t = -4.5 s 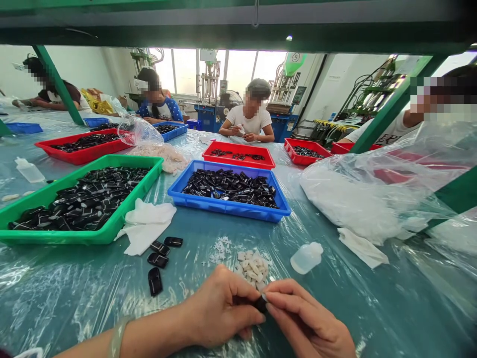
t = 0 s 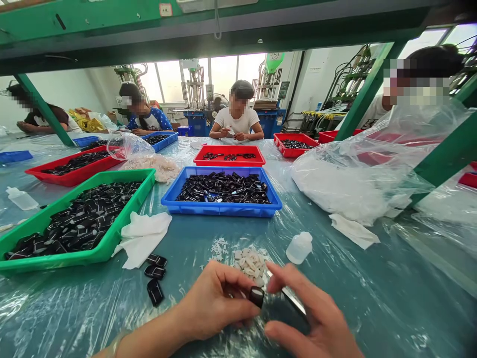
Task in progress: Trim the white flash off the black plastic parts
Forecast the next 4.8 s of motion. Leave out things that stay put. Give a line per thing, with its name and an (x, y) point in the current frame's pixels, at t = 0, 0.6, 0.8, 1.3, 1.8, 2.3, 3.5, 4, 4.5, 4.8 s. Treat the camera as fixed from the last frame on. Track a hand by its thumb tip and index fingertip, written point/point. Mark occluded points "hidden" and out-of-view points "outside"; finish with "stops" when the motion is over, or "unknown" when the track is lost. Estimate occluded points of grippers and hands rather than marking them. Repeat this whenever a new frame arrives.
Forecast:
small translucent squeeze bottle: (299, 248) (302, 244) (297, 248) (284, 283) (282, 289) (286, 294) (289, 298) (288, 297) stops
black plastic shell: (256, 296) (255, 292) (258, 296) (264, 309) (265, 314) (265, 315) (265, 314) (265, 314) (268, 319) (268, 319)
left hand: (264, 312)/(264, 304) (262, 312)/(261, 297) (268, 316)/(263, 305) (271, 332)/(271, 327) (270, 335)/(271, 335) (270, 336)/(266, 337) (272, 336)/(273, 336) (272, 335)/(273, 335) (275, 343)/(264, 340) (275, 341)/(264, 338)
right hand: (273, 307)/(272, 262) (288, 245)/(294, 229) (288, 250)/(285, 235) (304, 270)/(270, 260) (293, 278)/(267, 269) (297, 287)/(271, 273) (299, 283)/(272, 276) stops

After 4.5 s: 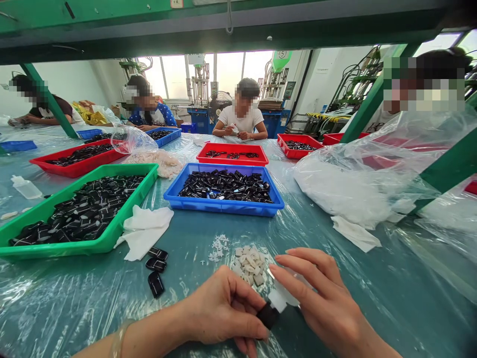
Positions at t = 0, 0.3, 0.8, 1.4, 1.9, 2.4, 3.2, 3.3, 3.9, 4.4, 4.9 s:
small translucent squeeze bottle: (286, 293) (286, 292) (289, 295) (288, 296) (288, 292) (288, 293) (298, 248) (298, 248) (295, 251) stops
black plastic shell: (268, 315) (268, 315) (266, 311) (268, 314) (266, 312) (266, 310) (210, 222) (209, 221) (210, 221) (227, 236) (235, 244)
left hand: (274, 338)/(263, 335) (275, 337)/(263, 334) (270, 335)/(268, 333) (273, 338)/(268, 333) (271, 333)/(267, 330) (273, 332)/(272, 327) (220, 228)/(216, 222) (219, 226)/(214, 222) (221, 226)/(216, 224) (234, 240)/(231, 238) (243, 251)/(238, 247)
right hand: (297, 280)/(272, 274) (298, 280)/(271, 273) (299, 283)/(274, 275) (300, 282)/(273, 274) (302, 276)/(274, 271) (299, 277)/(274, 273) (282, 250)/(285, 240) (281, 249)/(286, 239) (289, 261)/(303, 231) (263, 289)/(256, 298) (262, 294)/(258, 305)

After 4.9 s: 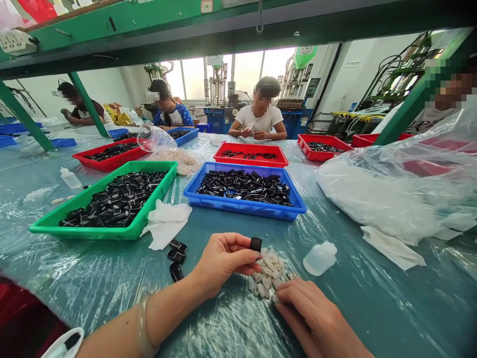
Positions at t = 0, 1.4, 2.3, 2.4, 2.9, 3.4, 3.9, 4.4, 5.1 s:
black plastic shell: (256, 245) (278, 289) (283, 302) (282, 302) (279, 299) (277, 299) (256, 250) (236, 229) (240, 235)
small whitish plastic insert: (276, 297) (292, 288) (288, 291) (288, 290) (282, 288) hidden hidden hidden hidden
left hand: (265, 252)/(258, 247) (288, 307)/(280, 293) (293, 321)/(286, 310) (294, 322)/(286, 312) (287, 319)/(283, 313) (281, 316)/(281, 314) (268, 257)/(260, 256) (238, 221)/(240, 231) (244, 228)/(243, 236)
right hand: (282, 299)/(277, 309) (305, 305)/(294, 299) (295, 298)/(283, 292) (295, 298)/(282, 292) (291, 299)/(274, 294) (289, 302)/(270, 291) (284, 298)/(273, 270) (260, 295)/(245, 282) (244, 262)/(236, 269)

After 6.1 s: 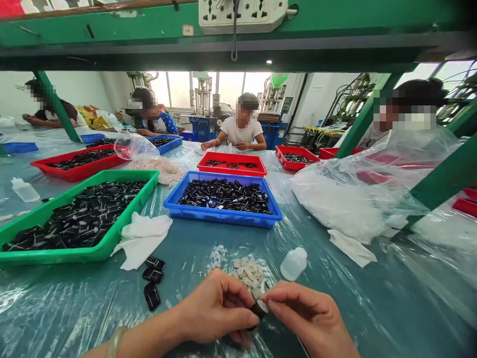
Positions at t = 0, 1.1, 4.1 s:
black plastic shell: (154, 264) (154, 264) (231, 295)
left hand: (264, 318)/(255, 316) (261, 311)/(256, 317) (227, 296)/(231, 294)
right hand: (266, 298)/(265, 303) (265, 309)/(252, 291) unknown

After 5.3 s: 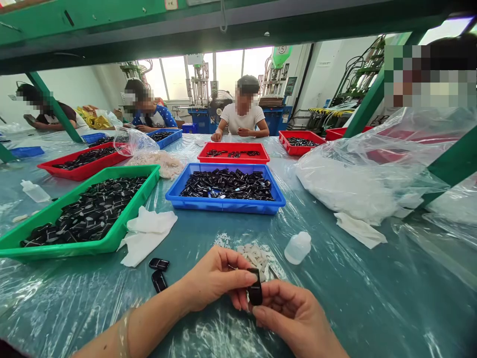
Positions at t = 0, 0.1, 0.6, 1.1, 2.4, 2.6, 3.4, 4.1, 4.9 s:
small translucent squeeze bottle: (297, 248) (297, 248) (297, 248) (292, 259) (286, 282) stops
black plastic shell: (255, 286) (254, 287) (247, 279) (257, 289) (262, 300) (262, 300) (264, 307) (261, 303) (265, 308)
left hand: (262, 279)/(253, 281) (265, 294)/(256, 288) (256, 287)/(256, 278) (266, 309)/(262, 298) (270, 322)/(268, 314) (269, 324)/(266, 315) (272, 331)/(267, 324) (269, 327)/(266, 320) (270, 331)/(265, 325)
right hand: (249, 306)/(248, 300) (250, 305)/(249, 303) (292, 251)/(319, 221) (292, 260)/(280, 241) (301, 274)/(274, 267) (303, 274)/(275, 269) (304, 283)/(275, 271) (304, 274)/(275, 271) (303, 274)/(276, 270)

